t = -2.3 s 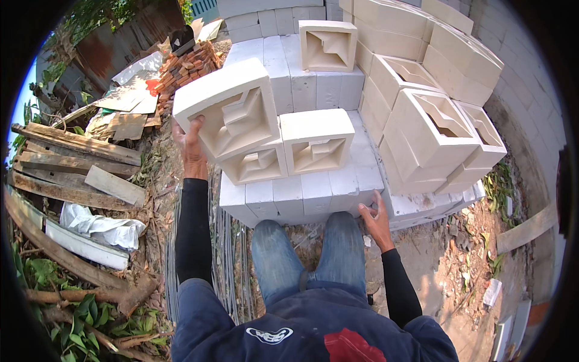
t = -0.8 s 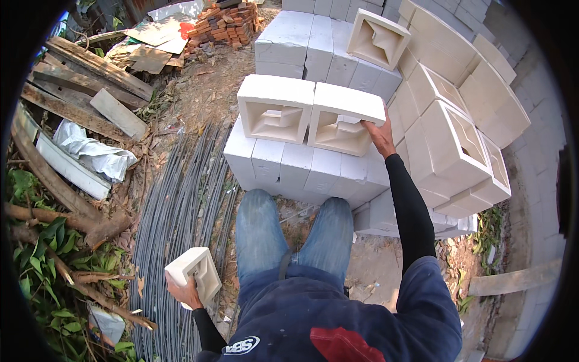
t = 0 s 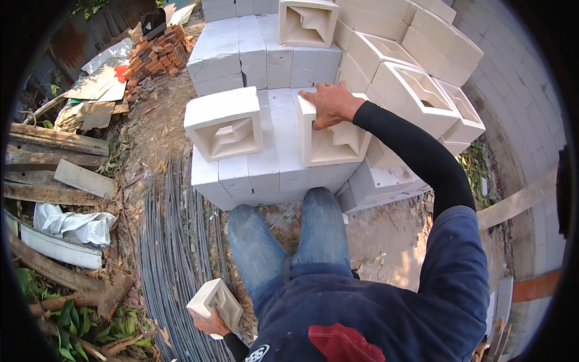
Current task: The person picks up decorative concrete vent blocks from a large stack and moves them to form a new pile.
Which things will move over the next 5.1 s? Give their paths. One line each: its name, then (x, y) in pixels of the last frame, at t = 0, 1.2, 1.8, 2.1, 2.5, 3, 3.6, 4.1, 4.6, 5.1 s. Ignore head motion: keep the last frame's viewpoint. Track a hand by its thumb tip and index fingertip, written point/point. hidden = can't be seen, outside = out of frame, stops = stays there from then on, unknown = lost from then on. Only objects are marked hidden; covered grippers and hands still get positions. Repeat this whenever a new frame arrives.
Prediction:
cream concrete vent block: (217, 308) (223, 300) (229, 298) (235, 289) stops
cream concrete vent block: (225, 126) (225, 126) (225, 126) (225, 126) (225, 126) (225, 126) (225, 129) (223, 115) (314, 22) (437, 106)
cream concrete vent block: (334, 132) (304, 136) (304, 136) (310, 135) stops
left hand: (213, 309)/(189, 307) (235, 290)/(208, 286) (242, 292)/(209, 285) (248, 286)/(215, 279) (249, 292)/(215, 276) (235, 281)/(206, 267) (212, 146)/(200, 143) (198, 129)/(187, 128) (280, 142)/(246, 119) (299, 134)/(276, 109)
right hand: (320, 125)/(306, 96) (294, 137)/(283, 97) (301, 145)/(286, 98) (300, 142)/(290, 99) (299, 106)/(301, 83) (319, 105)/(322, 87) (218, 136)/(206, 96) (222, 110)/(211, 73) (368, 41)/(360, 28) (475, 148)/(469, 124)

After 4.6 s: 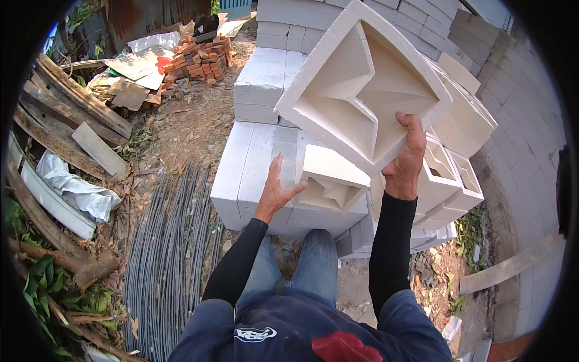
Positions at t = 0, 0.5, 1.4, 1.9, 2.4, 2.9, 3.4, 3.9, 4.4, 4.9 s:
cream concrete vent block: (364, 89) (443, 178) (372, 189) (342, 170) (336, 167) (335, 163) (325, 159) stops
cream concrete vent block: (333, 179) (334, 180) (264, 160) stops
left hand: (303, 180)/(279, 152) (321, 178)/(306, 150) (251, 175)/(231, 154) (321, 174)/(333, 127) (322, 165)/(347, 133) (319, 159)/(346, 131) (310, 158)/(338, 129) (308, 156)/(337, 128) (300, 165)/(327, 130) (294, 168)/(303, 127)
right hand: (401, 116)/(397, 102) (467, 216)/(467, 196) (395, 216)/(391, 195) (351, 188)/(344, 179) (332, 184)/(331, 184) (327, 182)/(323, 184) (322, 182)/(318, 188) (321, 183)/(319, 193) (331, 182)/(346, 171) (335, 182)/(343, 174)

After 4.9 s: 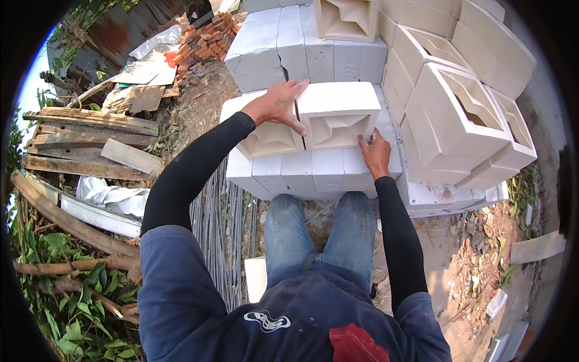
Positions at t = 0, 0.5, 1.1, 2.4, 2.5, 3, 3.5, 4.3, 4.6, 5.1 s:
cream concrete vent block: (256, 277) (256, 277) (256, 277) (214, 247) (220, 241) (217, 167) (212, 92) (224, 85) (220, 79) (215, 83)
left hand: (302, 132)/(304, 83) (308, 128)/(307, 86) (268, 283)/(237, 265) (196, 274)/(182, 242) (205, 270)/(195, 239) (246, 184)/(245, 162) (216, 117)/(215, 114) (222, 112)/(219, 109) (209, 103)/(201, 98) (187, 76)/(205, 73)
right hand: (360, 137)/(368, 126) (360, 138)/(367, 129) (368, 172)/(392, 150) (241, 223)/(235, 220) (241, 225)/(238, 207) (207, 159)/(202, 104) (210, 83)/(187, 49) (226, 73)/(206, 42) (231, 64)/(216, 28) (254, 80)/(266, 27)

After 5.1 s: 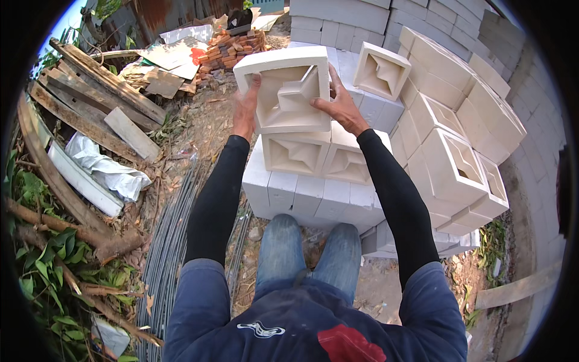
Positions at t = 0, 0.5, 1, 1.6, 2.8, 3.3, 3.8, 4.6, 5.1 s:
cream concrete vent block: (285, 92) (291, 88) (290, 87) (296, 100) (303, 103) stops
left hand: (256, 75)/(262, 80) (255, 76)/(266, 82) (272, 107)/(296, 130) (273, 122)/(266, 126) stops
right hand: (312, 103)/(330, 64) (319, 93)/(330, 54) (298, 72)/(279, 44) (306, 85)/(291, 57) (346, 122)/(359, 105) (322, 145)/(336, 123) (324, 145)/(342, 126) (324, 146)/(338, 122) (324, 149)/(338, 119)

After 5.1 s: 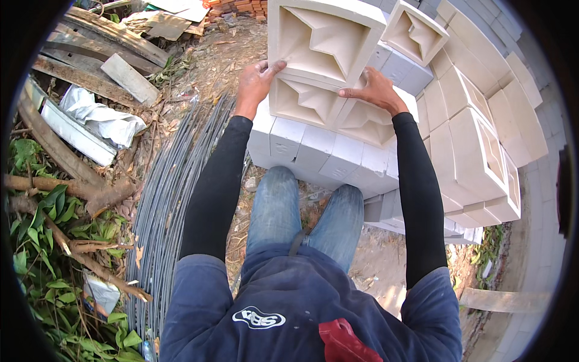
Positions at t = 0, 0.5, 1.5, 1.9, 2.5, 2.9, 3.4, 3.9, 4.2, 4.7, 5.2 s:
cream concrete vent block: (414, 33) (414, 33) (414, 33) (414, 33) (420, 33) (418, 28) (418, 25) (414, 23) (415, 23) (434, 45) (415, 64)
left hand: (285, 62)/(274, 66) (285, 62)/(272, 67) (282, 71)/(269, 63) (291, 103)/(261, 90) (290, 112)/(256, 98) (288, 116)/(256, 100) (289, 115)/(257, 98) (289, 113)/(260, 96) (288, 113)/(261, 95) (284, 110)/(259, 92) (285, 109)/(259, 92)
right hand: (339, 99)/(359, 70) (343, 104)/(357, 68) (344, 106)/(360, 68) (443, 50)/(447, 57) (416, 28)/(424, 6) (419, 32)/(417, 8) (431, 35)/(431, 11) (431, 41)/(431, 13) (434, 42)/(430, 11) (455, 49)/(447, 13) (439, 62)/(427, 26)

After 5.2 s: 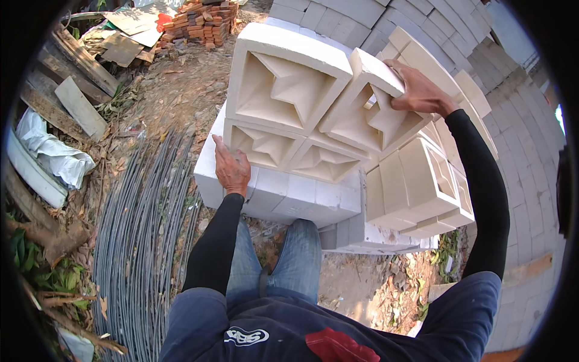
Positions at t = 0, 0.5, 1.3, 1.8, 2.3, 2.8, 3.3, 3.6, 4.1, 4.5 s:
cream concrete vent block: (373, 107) (366, 113) (356, 108) (343, 101) (344, 102) (342, 104) (344, 103) (345, 100) (355, 107) (355, 107)
left hand: (238, 152)/(213, 134) (237, 152)/(211, 135) (325, 107)/(323, 30) (315, 84)/(323, 40) (320, 87)/(332, 48) (321, 90)/(331, 46) (320, 86)/(326, 42) (325, 90)/(331, 50) (312, 190)/(328, 174) (268, 194)/(280, 185)
right hand: (395, 102)/(386, 65) (384, 107)/(376, 71) (374, 106)/(376, 65) (356, 150)/(373, 138) (358, 147)/(370, 135) (361, 146)/(370, 136) (344, 161)/(361, 151) (325, 196)/(344, 182) (306, 224)/(323, 209) (285, 233)/(296, 216)

